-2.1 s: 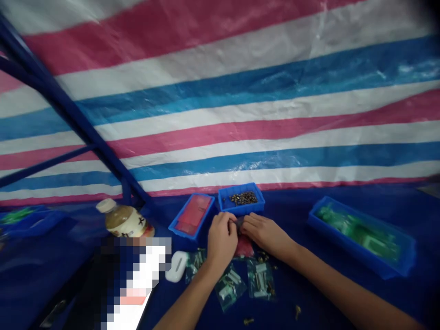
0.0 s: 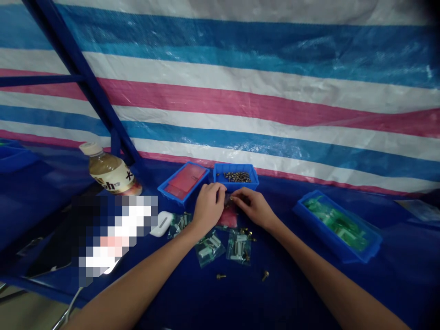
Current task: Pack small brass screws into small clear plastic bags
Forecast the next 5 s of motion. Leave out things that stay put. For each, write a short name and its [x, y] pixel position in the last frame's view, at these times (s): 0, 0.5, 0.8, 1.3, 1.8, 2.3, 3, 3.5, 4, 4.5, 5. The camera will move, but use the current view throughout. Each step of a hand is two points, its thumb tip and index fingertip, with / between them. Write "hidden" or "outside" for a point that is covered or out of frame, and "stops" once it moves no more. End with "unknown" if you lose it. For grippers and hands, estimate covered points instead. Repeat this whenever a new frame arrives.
left hand: [224, 189]/[227, 192] [235, 199]/[237, 195] [233, 200]/[234, 196] [232, 199]/[235, 196] [228, 193]/[230, 191] [224, 190]/[226, 192] [225, 190]/[225, 197] [220, 186]/[224, 194] [235, 197]/[234, 198] [234, 195]/[231, 198] [221, 186]/[225, 194]
right hand: [234, 199]/[231, 199] [237, 196]/[235, 202] [237, 195]/[237, 207] [236, 200]/[235, 203] [245, 188]/[246, 192] [231, 205]/[232, 207] [233, 208]/[227, 204] [229, 214]/[226, 209] [238, 197]/[236, 197] [236, 200]/[233, 201] [237, 197]/[237, 199]

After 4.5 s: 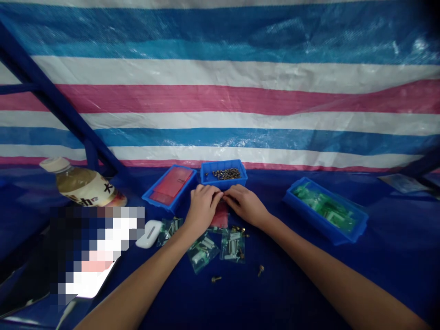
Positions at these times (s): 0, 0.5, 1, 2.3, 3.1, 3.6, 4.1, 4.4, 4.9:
left hand: [223, 194]/[222, 197] [208, 186]/[215, 194] [203, 184]/[212, 193] [226, 200]/[229, 196] [213, 194]/[219, 189] [196, 190]/[208, 186] [198, 187]/[208, 186] [205, 190]/[212, 188] [226, 197]/[226, 192]
right hand: [226, 199]/[224, 200] [227, 195]/[228, 197] [221, 213]/[206, 210] [226, 196]/[226, 200] [232, 184]/[236, 188] [219, 213]/[204, 210] [218, 216]/[209, 213] [218, 210]/[216, 210] [227, 194]/[227, 192]

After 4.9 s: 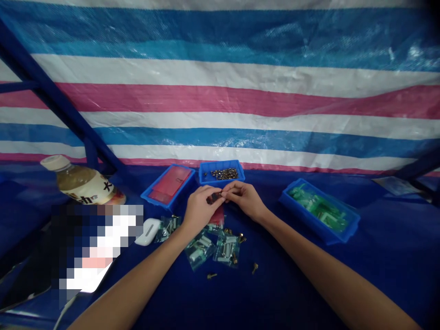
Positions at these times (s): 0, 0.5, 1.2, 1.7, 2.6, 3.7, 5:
left hand: [223, 197]/[224, 192] [222, 195]/[224, 191] [208, 189]/[213, 187] [186, 182]/[204, 185] [181, 180]/[211, 189] [200, 181]/[221, 189] [219, 193]/[221, 188]
right hand: [224, 194]/[224, 192] [224, 192]/[224, 200] [229, 185]/[236, 194] [220, 211]/[205, 209] [218, 214]/[201, 208] [220, 206]/[220, 206] [225, 194]/[223, 193]

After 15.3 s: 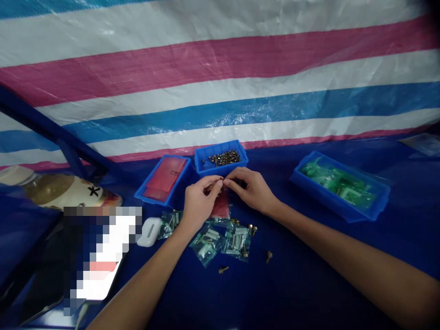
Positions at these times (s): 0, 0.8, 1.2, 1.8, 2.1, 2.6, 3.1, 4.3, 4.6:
small brass screw: [223, 180] [222, 178] [224, 179] [224, 179] [223, 179] [224, 181] [224, 179] [234, 158] hidden
right hand: [226, 182]/[225, 185] [226, 183]/[225, 182] [226, 182]/[225, 185] [226, 185]/[225, 183] [226, 182]/[225, 184] [226, 185]/[226, 183] [227, 183]/[226, 183] [236, 165]/[238, 158] [224, 183]/[222, 184]

